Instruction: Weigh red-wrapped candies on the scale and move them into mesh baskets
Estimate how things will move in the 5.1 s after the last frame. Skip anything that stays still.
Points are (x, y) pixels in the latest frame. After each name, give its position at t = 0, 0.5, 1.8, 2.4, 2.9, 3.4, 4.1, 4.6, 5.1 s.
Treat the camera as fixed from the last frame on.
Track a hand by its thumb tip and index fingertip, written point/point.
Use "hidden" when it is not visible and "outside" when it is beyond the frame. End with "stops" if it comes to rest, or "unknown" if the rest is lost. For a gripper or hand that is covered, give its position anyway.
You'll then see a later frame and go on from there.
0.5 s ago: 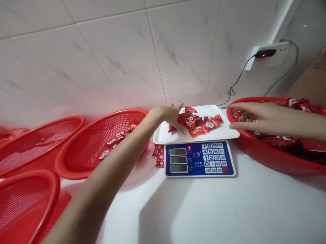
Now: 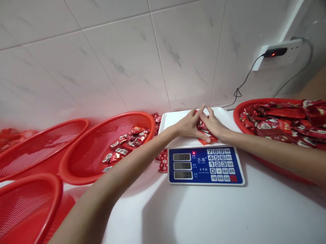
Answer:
bunch of red-wrapped candies: (203, 127) (207, 127) hidden hidden (78, 219) (78, 219) (78, 219) hidden hidden
small bunch of red-wrapped candies: (216, 129) (216, 129) (206, 131) hidden hidden hidden hidden hidden hidden
handful of red-wrapped candies: hidden hidden hidden hidden hidden hidden (206, 128) (196, 131) (196, 131)
dark red flower-patterned packet: hidden hidden hidden hidden hidden hidden (194, 116) (227, 92) (240, 84)
left hand: (210, 143)/(205, 106) (213, 135)/(214, 120) unknown
right hand: (197, 110)/(202, 105) (227, 95)/(214, 102) (204, 134)/(199, 133) unknown

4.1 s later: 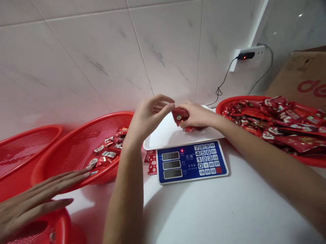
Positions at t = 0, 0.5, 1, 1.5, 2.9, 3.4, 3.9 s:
handful of red-wrapped candies: (191, 126) (184, 127) stops
dark red flower-patterned packet: (180, 115) (208, 91) (217, 83) (195, 99) (206, 90) (178, 109) (177, 125)
left hand: (177, 105)/(177, 106) (169, 100)/(167, 101) (170, 100)/(167, 101) (179, 113)/(177, 109) (209, 100)/(196, 99) (171, 111)/(174, 109) (179, 104)/(179, 99)
right hand: (180, 125)/(174, 112) (194, 101)/(199, 91) (199, 96)/(208, 82) (178, 109)/(182, 98) (189, 87)/(179, 70) unknown

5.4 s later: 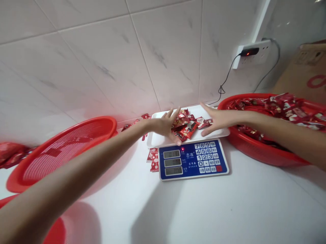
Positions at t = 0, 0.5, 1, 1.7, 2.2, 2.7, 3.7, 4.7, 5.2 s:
red mesh basket: (64, 152) (64, 152) (64, 152) (64, 152) (68, 152) (100, 162) (94, 163) stops
handful of red-wrapped candies: (188, 125) (189, 124) (189, 123) (180, 108) (97, 139) (128, 157) hidden (113, 174) (113, 174)
small bunch of red and orange candies: hidden hidden hidden (177, 132) (177, 132) (177, 132) (186, 124) (179, 121) (127, 161)

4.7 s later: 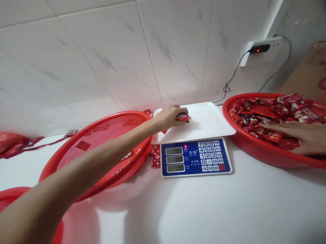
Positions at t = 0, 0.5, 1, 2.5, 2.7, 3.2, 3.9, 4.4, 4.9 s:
small bunch of red and orange candies: (183, 117) (128, 156) (123, 161) (123, 160) (123, 160) (123, 160) hidden hidden hidden
handful of red-wrapped candies: hidden hidden (290, 127) (186, 123) stops
handful of red candy packets: hidden hidden hidden hidden hidden (265, 121) (187, 110) (215, 99) (198, 112)
white and red packet: hidden hidden hidden hidden hidden hidden hidden (230, 90) (202, 102)
left hand: (183, 121)/(186, 117) (126, 161)/(134, 152) (131, 150)/(132, 147) (176, 101)/(177, 96) (168, 100)/(176, 94) (173, 99)/(179, 95) (173, 99)/(178, 95) (180, 98)/(183, 94) (184, 105)/(188, 106)
right hand: (278, 145)/(261, 125) (269, 142)/(251, 131) (274, 131)/(263, 124) (212, 106)/(208, 102) (252, 131)/(239, 117) (262, 123)/(253, 119) (183, 119)/(178, 108) (206, 90)/(217, 79) (191, 103)/(194, 93)

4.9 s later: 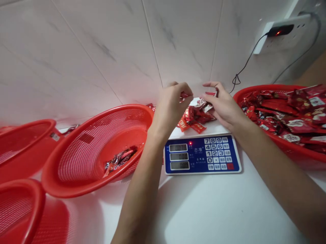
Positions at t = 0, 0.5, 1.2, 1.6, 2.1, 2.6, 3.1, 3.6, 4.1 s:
white and red packet: (211, 95) (210, 96) (217, 84) (191, 87) (199, 112) (199, 112) (197, 112) (201, 114) (204, 115)
left hand: (190, 98)/(194, 98) (189, 90)/(192, 91) (204, 94)/(207, 86) (185, 94)/(187, 88) (184, 80)/(186, 74) (186, 80)/(187, 75) (200, 121)/(183, 92) (209, 117)/(191, 89) (209, 134)/(205, 108)
right hand: (198, 95)/(201, 85) (203, 91)/(201, 75) (205, 80)/(208, 56) (215, 77)/(224, 54) (211, 71)/(215, 57) (210, 78)/(212, 63) (192, 132)/(187, 99) (189, 120)/(187, 104) (209, 97)/(204, 93)

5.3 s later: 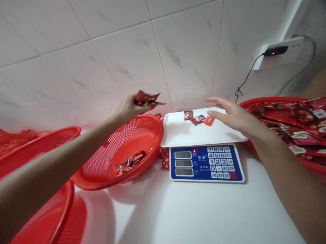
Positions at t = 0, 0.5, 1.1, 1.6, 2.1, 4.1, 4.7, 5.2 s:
handful of red-wrapped candies: (147, 100) (135, 137) (129, 142) (129, 142) (129, 142) (129, 142) (129, 142) hidden
white and red packet: (155, 103) (141, 136) (142, 136) (142, 136) (142, 136) (142, 136) (142, 136) hidden
few small red and orange candies: (200, 119) (188, 116) (209, 123) (199, 125) (200, 125) hidden hidden hidden
handful of red-wrapped candies: hidden hidden hidden hidden hidden hidden (241, 81) (188, 120)
left hand: (155, 106)/(153, 102) (138, 140)/(141, 136) unknown
right hand: (207, 112)/(204, 101) (185, 125)/(182, 118) (220, 131)/(201, 117) (199, 135)/(191, 119) (202, 131)/(198, 127) unknown

